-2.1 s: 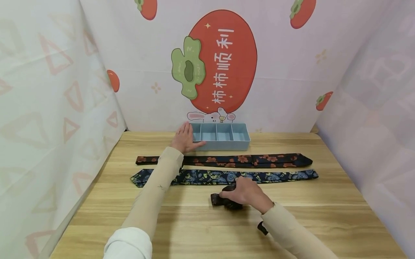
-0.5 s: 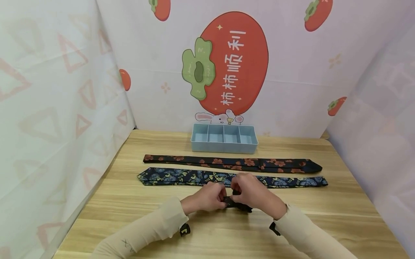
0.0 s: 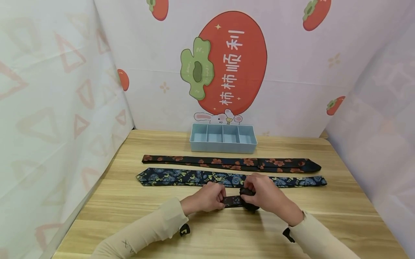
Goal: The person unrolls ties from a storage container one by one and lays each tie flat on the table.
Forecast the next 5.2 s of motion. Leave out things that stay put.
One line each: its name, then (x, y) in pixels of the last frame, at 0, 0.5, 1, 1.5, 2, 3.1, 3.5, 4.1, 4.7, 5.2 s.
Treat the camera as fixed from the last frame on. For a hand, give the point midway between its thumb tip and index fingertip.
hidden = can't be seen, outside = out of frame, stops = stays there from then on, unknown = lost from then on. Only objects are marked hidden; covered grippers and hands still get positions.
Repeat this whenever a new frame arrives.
left hand: (225, 205) (226, 205) (225, 204) (217, 203) (215, 204) (209, 204) unknown
right hand: (244, 196) (257, 194) (253, 195) (263, 195) (252, 196) (253, 198) (263, 197) (279, 198) (270, 198) (279, 200)

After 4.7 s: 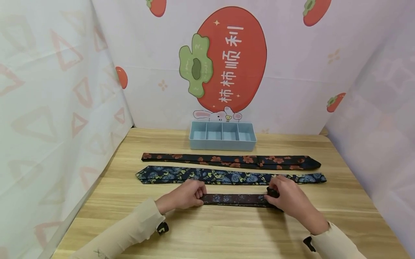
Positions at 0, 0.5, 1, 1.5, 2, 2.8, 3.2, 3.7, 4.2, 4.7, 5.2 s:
brown floral tie: (241, 200) (244, 201) (241, 201) (240, 200) (238, 200) (235, 199) (234, 199) (235, 199) (233, 198) stops
left hand: (205, 201) (202, 202) (200, 202) (192, 201) (188, 201) (180, 201) (179, 201) (176, 201) (172, 200) (168, 200) (168, 200)
right hand: (269, 196) (278, 198) (271, 195) (279, 195) (274, 193) (278, 195) (272, 195) (283, 194) (281, 192) (285, 194) (281, 194)

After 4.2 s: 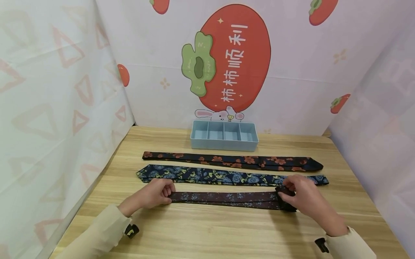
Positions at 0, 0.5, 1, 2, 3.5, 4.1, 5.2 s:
left hand: (172, 200) (169, 199) (168, 199) (163, 200) (156, 199) (153, 199) (147, 198)
right hand: (282, 194) (286, 196) (282, 196) (293, 194) (295, 197) (301, 195) (306, 194)

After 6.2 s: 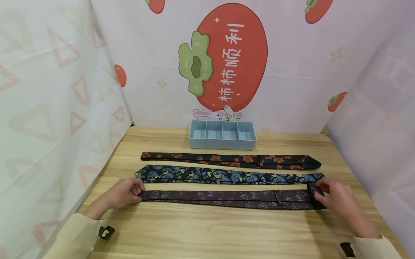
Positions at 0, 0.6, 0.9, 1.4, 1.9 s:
left hand: (141, 198) (135, 199) stops
right hand: (317, 192) (320, 192) (321, 191) (329, 190) (339, 196)

